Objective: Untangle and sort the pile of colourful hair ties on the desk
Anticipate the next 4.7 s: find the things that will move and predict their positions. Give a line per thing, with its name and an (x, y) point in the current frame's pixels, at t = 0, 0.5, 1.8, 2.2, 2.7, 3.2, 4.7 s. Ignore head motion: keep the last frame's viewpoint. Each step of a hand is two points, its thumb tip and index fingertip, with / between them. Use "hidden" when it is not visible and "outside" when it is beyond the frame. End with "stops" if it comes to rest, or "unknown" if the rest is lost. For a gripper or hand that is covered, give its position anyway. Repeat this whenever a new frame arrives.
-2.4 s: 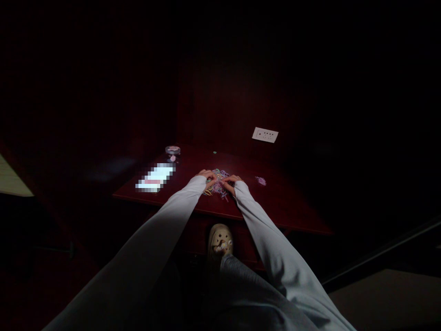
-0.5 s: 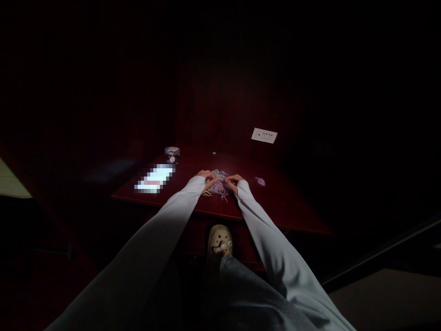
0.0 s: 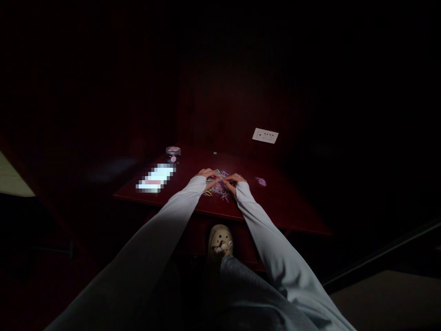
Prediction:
right hand: (222, 179)/(222, 181) (221, 181)/(221, 181) (220, 180)/(222, 183) (222, 180)/(223, 184) (221, 178)/(224, 184) (223, 177)/(225, 183) (275, 177)/(271, 182)

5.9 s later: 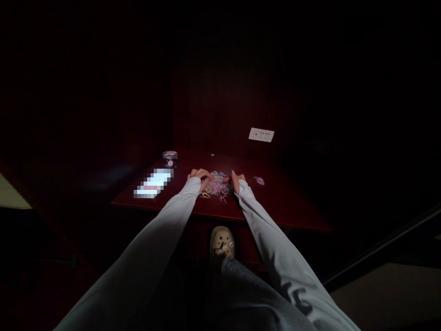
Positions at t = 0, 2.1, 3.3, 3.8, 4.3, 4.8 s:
purple hair tie: hidden (225, 183) hidden (260, 179) hidden hidden
left hand: (207, 179)/(211, 181) (219, 191)/(220, 188) (215, 183)/(217, 183) (213, 180)/(216, 180) (203, 173)/(207, 173) (202, 183)/(205, 178)
right hand: (232, 170)/(222, 182) (224, 180)/(228, 188) unknown

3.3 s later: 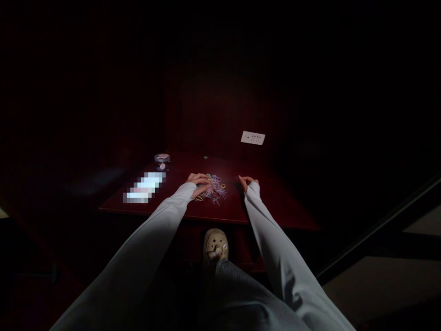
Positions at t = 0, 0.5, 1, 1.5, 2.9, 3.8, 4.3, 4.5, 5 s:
left hand: (208, 185)/(209, 185) (206, 183)/(208, 182) (196, 176)/(199, 176) (195, 186)/(198, 181) (202, 194)/(204, 187) (204, 191)/(205, 192) stops

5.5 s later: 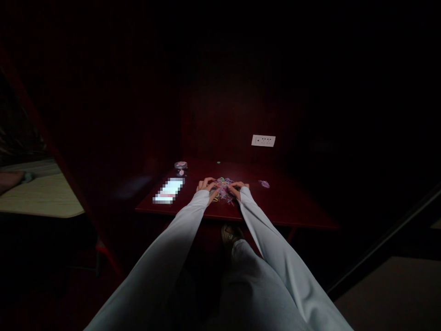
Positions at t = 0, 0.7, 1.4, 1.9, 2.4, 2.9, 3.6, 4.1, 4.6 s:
purple hair tie: (227, 186) (264, 182) hidden hidden hidden hidden hidden hidden hidden
left hand: (217, 191)/(219, 189) (215, 188)/(217, 186) (217, 195)/(223, 197) (217, 194)/(221, 195) (220, 197)/(220, 196) (219, 198)/(220, 195) (219, 197)/(220, 195) (226, 194)/(221, 194) (222, 191)/(222, 192)
right hand: (226, 184)/(227, 188) (265, 178)/(265, 183) (237, 178)/(229, 188) (231, 181)/(226, 191) (226, 191)/(226, 192) (225, 194)/(224, 192) (227, 191)/(227, 190) stops

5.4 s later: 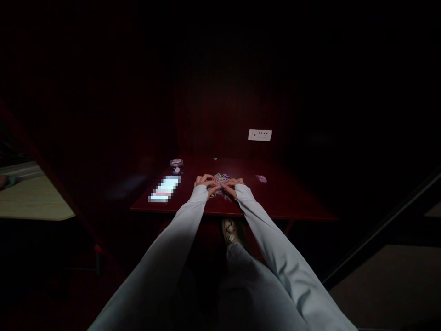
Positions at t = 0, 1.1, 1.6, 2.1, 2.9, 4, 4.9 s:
purple hair tie: (222, 184) (261, 178) (261, 178) hidden hidden hidden hidden
left hand: (217, 187)/(218, 187) (214, 184)/(217, 185) (214, 184)/(216, 184) (208, 186)/(213, 184) (215, 189)/(218, 184) (219, 192)/(221, 186) (216, 192)/(217, 189)
right hand: (222, 185)/(221, 188) (262, 176)/(263, 179) (264, 174)/(264, 178) (241, 184)/(236, 181) (232, 187)/(224, 183) (235, 184)/(227, 184) (227, 184)/(222, 185)

